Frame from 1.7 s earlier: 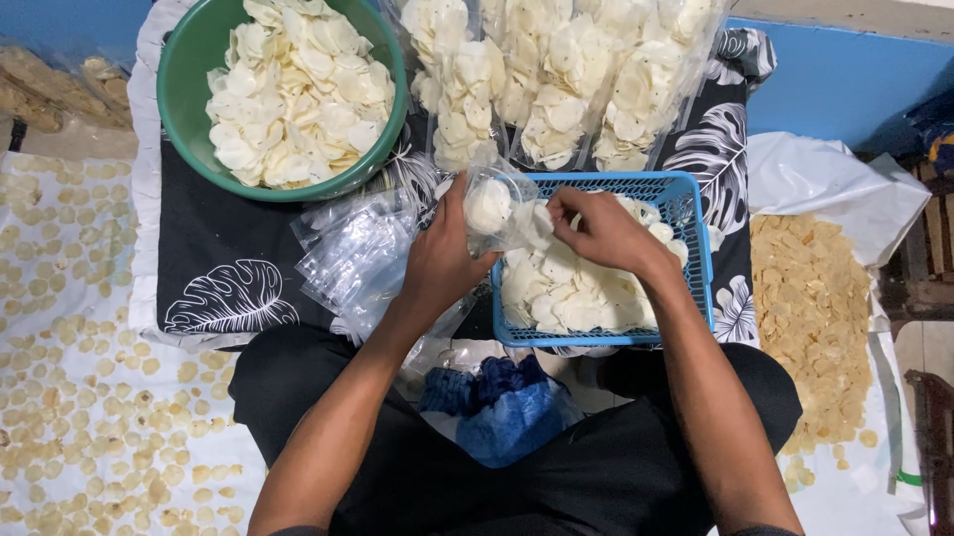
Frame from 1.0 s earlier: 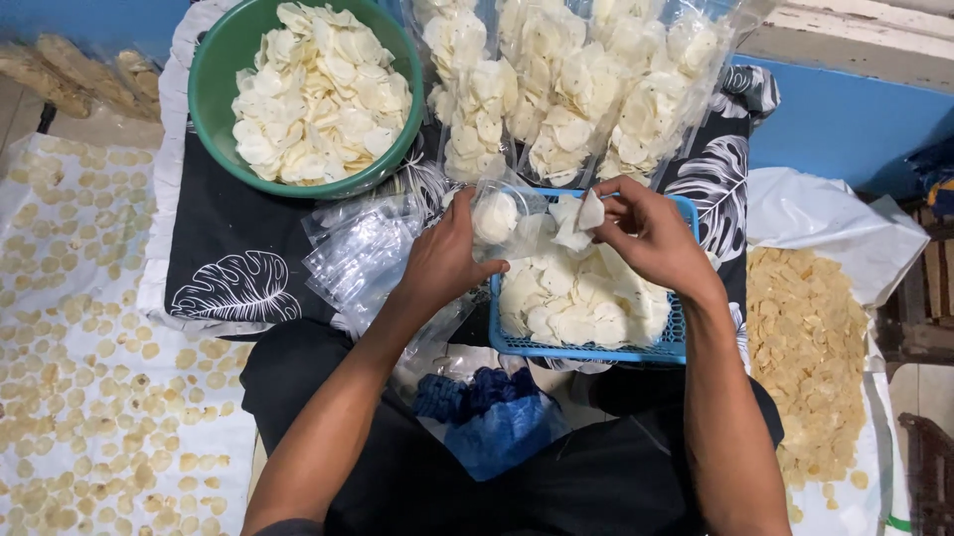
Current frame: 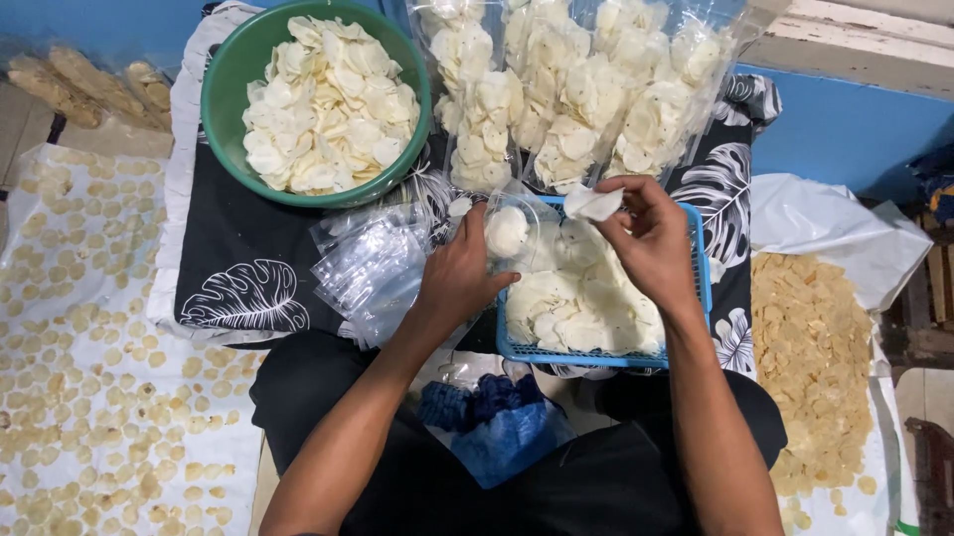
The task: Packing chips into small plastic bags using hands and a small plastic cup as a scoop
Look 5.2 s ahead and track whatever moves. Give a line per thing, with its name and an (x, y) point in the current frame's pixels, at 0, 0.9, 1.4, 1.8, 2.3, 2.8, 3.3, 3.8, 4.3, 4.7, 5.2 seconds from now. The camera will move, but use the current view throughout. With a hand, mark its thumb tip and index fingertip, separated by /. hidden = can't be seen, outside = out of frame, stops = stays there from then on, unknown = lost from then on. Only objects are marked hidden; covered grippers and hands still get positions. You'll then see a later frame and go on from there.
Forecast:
clear plastic bag of chips: (511, 232) (500, 214) (497, 225) (496, 217) (503, 218) (506, 218) (506, 231) stops
white round chip: (592, 204) (499, 209) hidden hidden hidden hidden hidden hidden hidden hidden hidden
white round chip: hidden hidden hidden hidden hidden hidden hidden (577, 192) (539, 224) (525, 205) hidden
left hand: (511, 275)/(485, 207) (506, 256)/(463, 178) (498, 262)/(465, 186) (486, 259)/(473, 199) (512, 260)/(474, 198) (511, 263)/(477, 199) (490, 262)/(484, 204) (486, 266)/(483, 206) stops
right hand: (586, 215)/(594, 185) (572, 211)/(561, 182) (541, 262)/(522, 255) (602, 229)/(579, 202) (568, 258)/(569, 246) (577, 244)/(576, 226) (564, 264)/(565, 249) (586, 200)/(581, 183) (550, 224)/(546, 217) (535, 220)/(535, 217) (513, 226)/(520, 213)

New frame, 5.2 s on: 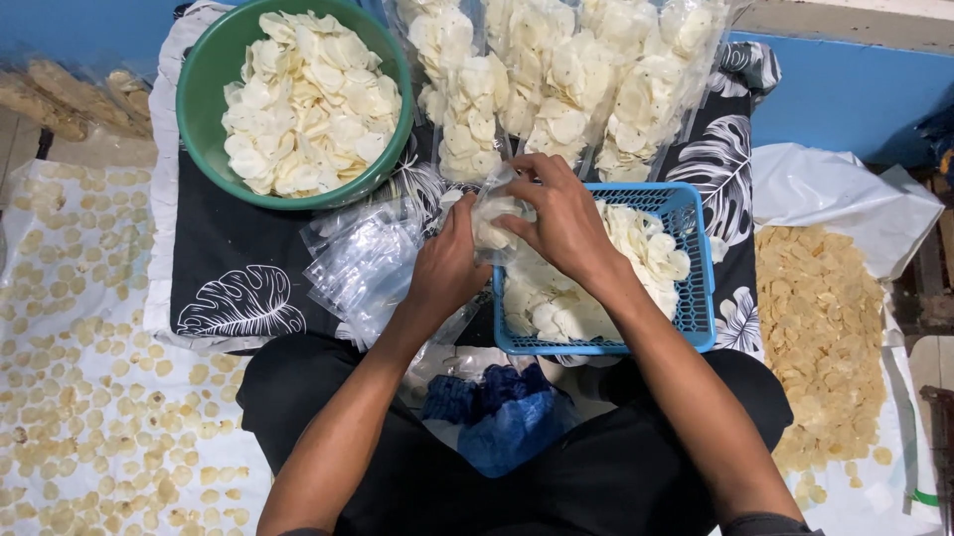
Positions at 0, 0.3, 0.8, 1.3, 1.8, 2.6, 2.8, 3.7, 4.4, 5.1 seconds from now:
right hand: (502, 220)/(508, 206) (523, 213)/(526, 207) (498, 220)/(509, 217) (520, 241)/(529, 223) (510, 233)/(522, 206) (576, 237)/(567, 225) (554, 249)/(550, 242) (552, 270)/(553, 262) (563, 269)/(565, 257) (561, 245)/(567, 243)

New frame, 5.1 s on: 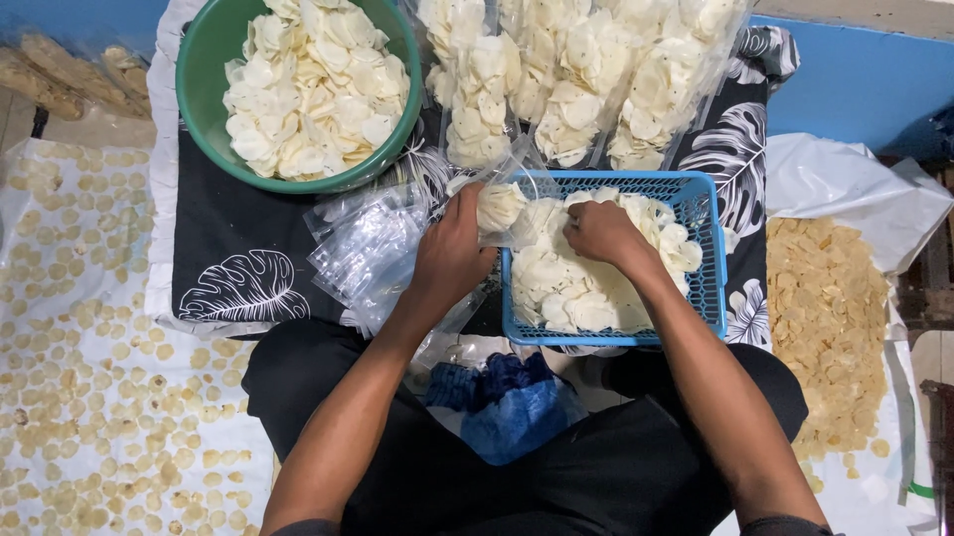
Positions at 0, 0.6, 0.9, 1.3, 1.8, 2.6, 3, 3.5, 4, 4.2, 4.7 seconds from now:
white round chip: hidden hidden (572, 215) (572, 174) (524, 206) hidden hidden hidden hidden hidden hidden
left hand: (483, 246)/(480, 188) (483, 246)/(480, 188) (483, 246)/(481, 188) (482, 244)/(481, 188) (484, 244)/(481, 187) (484, 245)/(484, 187) (490, 245)/(484, 182) (483, 241)/(486, 179) (483, 242)/(486, 178) (478, 241)/(491, 182) (469, 228)/(474, 164)
right hand: (569, 232)/(574, 229) (554, 214)/(568, 232) (574, 229)/(568, 212) (584, 166)/(592, 137) (543, 203)/(540, 183) (534, 224)/(521, 219) (530, 227)/(520, 232) (553, 218)/(523, 213) (537, 224)/(515, 212) (536, 225)/(518, 223) (595, 184)/(561, 161)

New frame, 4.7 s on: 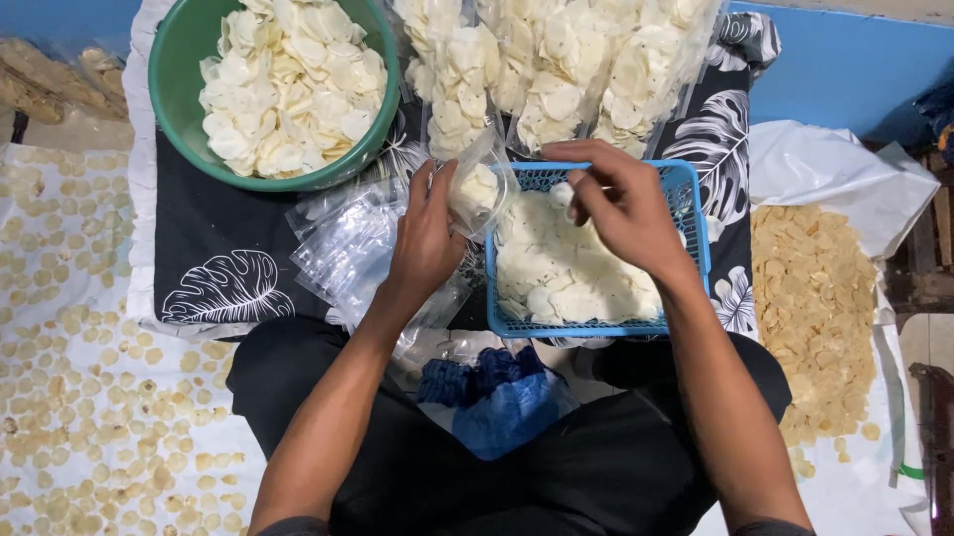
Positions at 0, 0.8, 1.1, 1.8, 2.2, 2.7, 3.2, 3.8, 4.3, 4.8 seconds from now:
white round chip: hidden hidden (534, 214) (519, 184) (494, 173) hidden hidden hidden hidden hidden
right hand: (576, 177)/(541, 155) (528, 244)/(532, 234) (538, 223)/(543, 212) (533, 183)/(539, 152) (506, 181)/(510, 176) (513, 190)/(511, 172) (526, 197)/(517, 192) (553, 171)/(538, 161) (588, 216)/(585, 206) (588, 191)/(587, 193)

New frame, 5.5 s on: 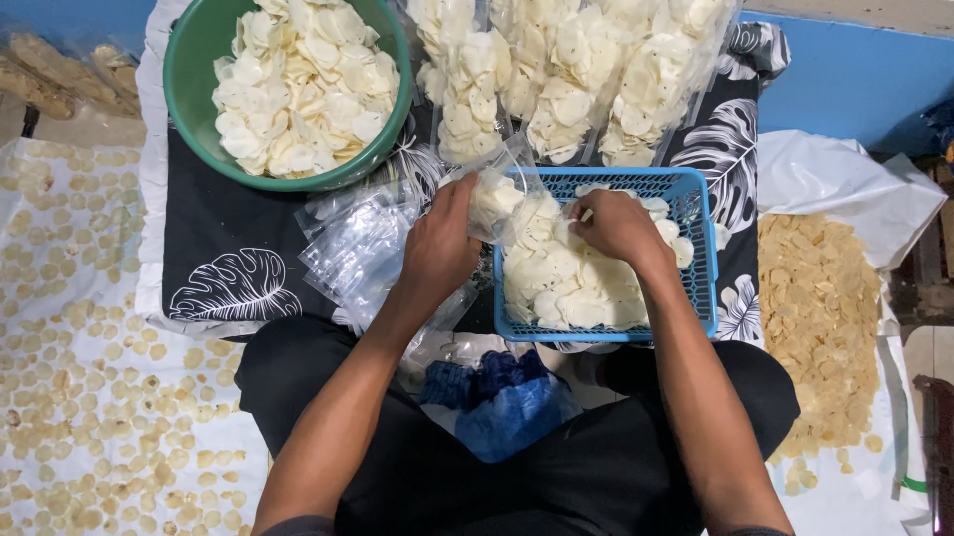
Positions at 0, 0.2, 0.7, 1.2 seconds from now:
white round chip: hidden hidden (577, 233) (527, 185)
right hand: (577, 227)/(578, 223) (573, 230)/(573, 224) (587, 229)/(588, 224) (550, 191)/(545, 188)

